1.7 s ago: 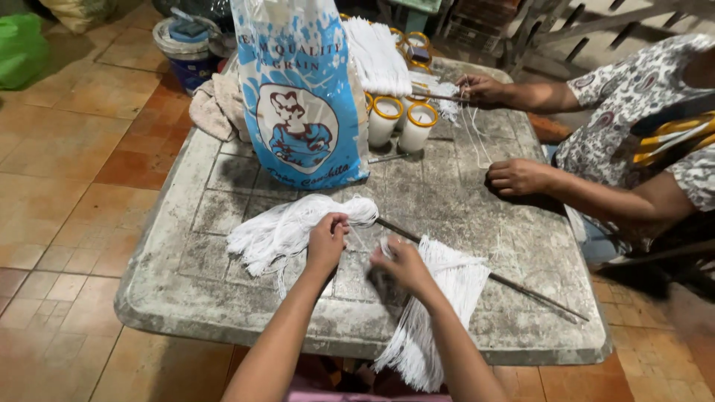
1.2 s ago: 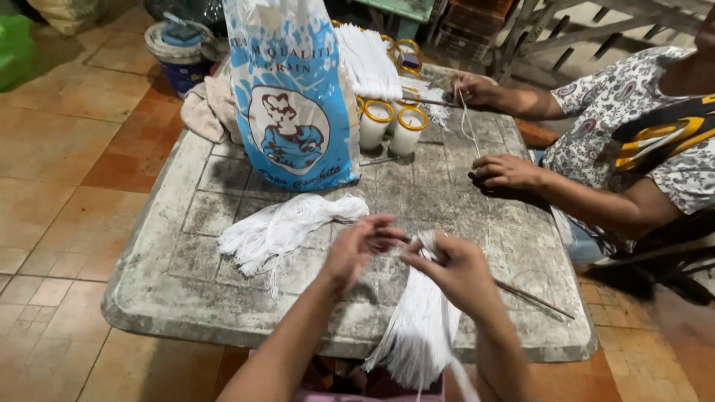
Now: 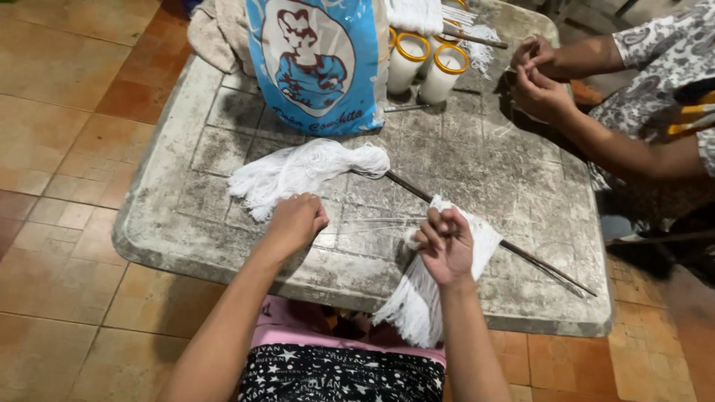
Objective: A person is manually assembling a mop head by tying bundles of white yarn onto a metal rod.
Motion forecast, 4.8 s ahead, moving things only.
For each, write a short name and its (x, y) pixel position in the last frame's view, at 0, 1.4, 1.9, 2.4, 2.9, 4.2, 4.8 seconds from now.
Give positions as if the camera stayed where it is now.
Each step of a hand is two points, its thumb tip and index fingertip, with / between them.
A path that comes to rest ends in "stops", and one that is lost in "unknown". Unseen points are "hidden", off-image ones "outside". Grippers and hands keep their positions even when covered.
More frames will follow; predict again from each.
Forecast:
bunch of knotted white yarn: (413, 299) (417, 297) (430, 284) (424, 292) stops
single white yarn strand: (369, 223) (391, 221) (389, 214) (387, 207) (381, 231) (419, 211) (409, 235)
left hand: (326, 225)/(318, 224) (391, 241)/(402, 220) (340, 213)/(341, 214) (381, 217)/(381, 221) (418, 227)/(415, 221) (425, 215)/(410, 207) (407, 207)/(407, 214)
right hand: (456, 212)/(450, 218) (388, 229)/(391, 222) (468, 206)/(484, 200) (395, 208)/(398, 203) (416, 231)/(422, 228) (413, 215)/(420, 209) (408, 222)/(416, 220)

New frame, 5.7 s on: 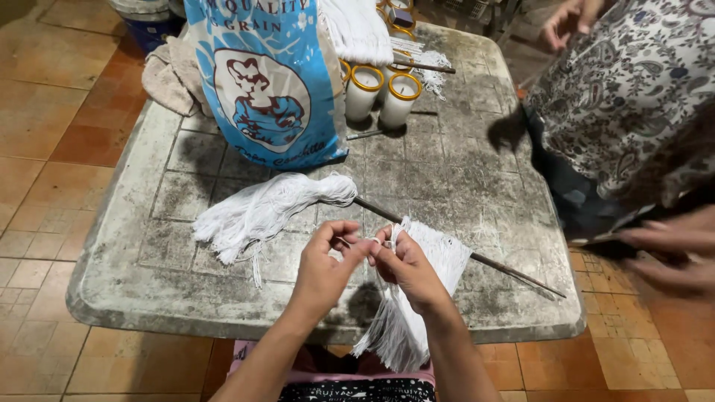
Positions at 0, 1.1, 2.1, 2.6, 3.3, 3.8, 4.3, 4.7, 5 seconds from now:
single white yarn strand: (374, 255) (348, 247) (360, 243) (349, 266) stops
left hand: (365, 238)/(358, 234) (335, 218)/(339, 220) (357, 228)/(354, 228) (359, 234)/(353, 229) stops
right hand: (372, 243)/(375, 244) (404, 220)/(379, 227) (371, 231)/(367, 233) (374, 239)/(372, 245) (374, 242)/(372, 244) (377, 247)/(376, 249) (377, 250)/(376, 250) (377, 245)/(374, 246) (372, 244)/(371, 243)

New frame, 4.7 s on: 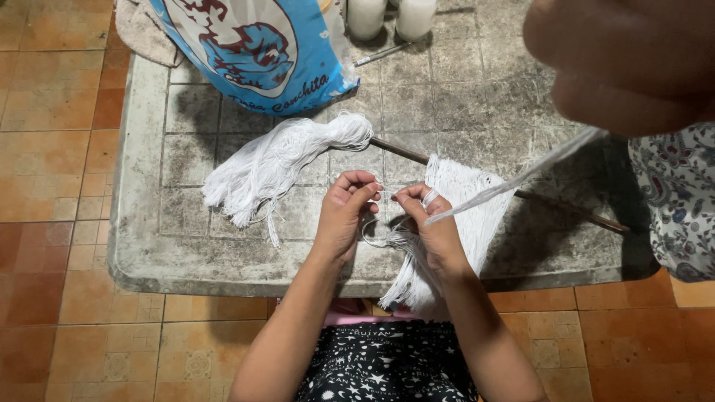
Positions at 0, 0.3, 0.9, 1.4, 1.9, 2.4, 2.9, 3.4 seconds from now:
bunch of knotted white yarn: (410, 277) (410, 277) (406, 275) (409, 276) (409, 280) (406, 281) (399, 290) (398, 287)
single white yarn strand: (369, 228) (371, 226) (380, 215) (371, 222) (373, 228) (379, 218) (366, 233) (378, 218)
left hand: (378, 187)/(372, 178) (379, 187)/(373, 179) (365, 182)/(361, 176) (370, 187)/(364, 178) (369, 194)/(362, 183) (372, 218)/(364, 204) (351, 207)/(357, 194) (368, 230)/(376, 226)
right hand: (396, 196)/(394, 196) (390, 196)/(390, 193) (385, 196)/(381, 197) (378, 200)/(381, 194) (373, 200)/(379, 193) (382, 198)/(383, 196) (394, 208)/(365, 213) (410, 183)/(366, 168)

